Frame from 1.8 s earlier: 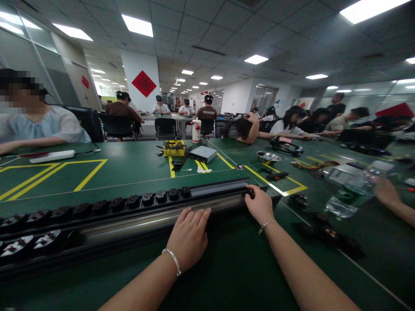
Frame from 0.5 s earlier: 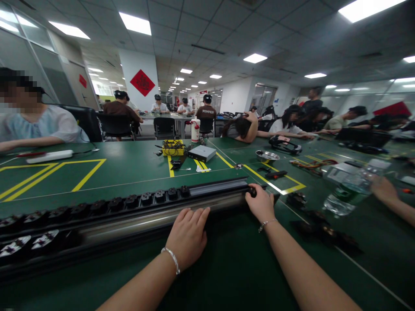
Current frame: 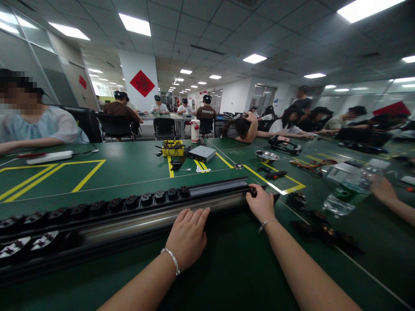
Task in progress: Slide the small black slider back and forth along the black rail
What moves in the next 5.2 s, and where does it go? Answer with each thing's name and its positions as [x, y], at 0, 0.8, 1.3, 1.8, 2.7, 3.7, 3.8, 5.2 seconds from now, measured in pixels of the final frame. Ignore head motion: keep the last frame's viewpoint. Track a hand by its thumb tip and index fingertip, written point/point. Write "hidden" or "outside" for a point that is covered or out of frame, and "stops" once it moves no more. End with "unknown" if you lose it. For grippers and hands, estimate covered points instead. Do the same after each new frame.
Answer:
left hand: [203, 231]/[210, 210] [203, 231]/[210, 209] [203, 231]/[211, 210] [204, 231]/[210, 210] [203, 231]/[210, 209] [203, 230]/[211, 210] [201, 228]/[210, 210] [196, 226]/[201, 210]
right hand: [249, 193]/[249, 187] [251, 193]/[249, 186] [251, 192]/[250, 186] [253, 192]/[251, 186] [253, 192]/[255, 187] [255, 192]/[256, 186] stops

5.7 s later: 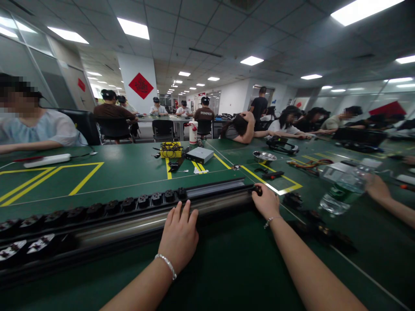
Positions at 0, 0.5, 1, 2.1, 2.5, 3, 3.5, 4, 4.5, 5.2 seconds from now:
right hand: [255, 192]/[255, 186] [256, 192]/[257, 185] [257, 191]/[257, 186] [258, 191]/[258, 186] [259, 191]/[259, 186] [260, 190]/[260, 186] [260, 190]/[261, 186] stops

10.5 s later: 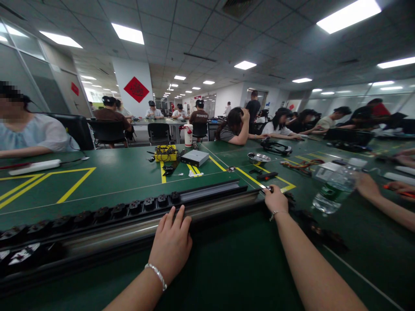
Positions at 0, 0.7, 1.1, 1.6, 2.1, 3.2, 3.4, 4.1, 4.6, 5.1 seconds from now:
small black slider: [270, 189] [276, 194] [275, 197] [276, 191] [279, 201] stops
small black slider: [49, 252] [49, 252] [49, 252] [49, 252] hidden [38, 254] [43, 256] [43, 253] [41, 255] [45, 253]
left hand: [186, 232]/[191, 220] [186, 232]/[192, 221] [186, 233]/[193, 219] [189, 229]/[189, 217] [87, 244]/[78, 230] [62, 249]/[60, 241] [61, 249]/[59, 240] [60, 248]/[57, 238] [61, 248]/[59, 236] [62, 249]/[63, 234]
right hand: [265, 188]/[267, 187] [271, 194]/[274, 190] [270, 197]/[273, 193] [272, 188]/[272, 182] [220, 202]/[216, 196] stops

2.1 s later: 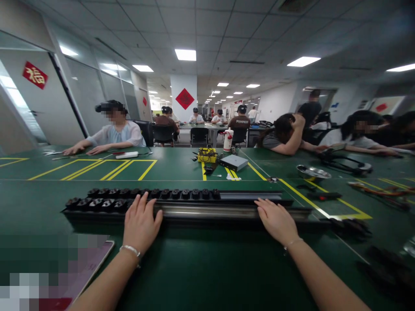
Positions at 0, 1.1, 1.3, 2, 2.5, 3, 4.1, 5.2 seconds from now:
left hand: [160, 210]/[154, 200] [146, 209]/[143, 205] [146, 209]/[143, 204] [146, 209]/[143, 202] [146, 208]/[144, 201] [146, 209]/[146, 200] [145, 208]/[137, 201] [146, 208]/[139, 202]

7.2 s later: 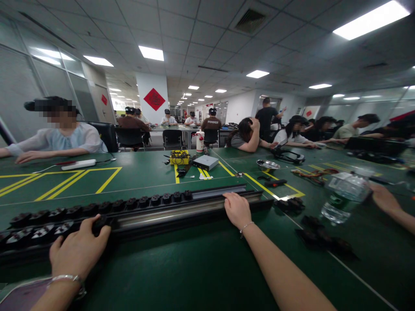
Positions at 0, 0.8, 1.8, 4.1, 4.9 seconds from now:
small black slider: [101, 225] [103, 225] [105, 225] hidden [114, 222]

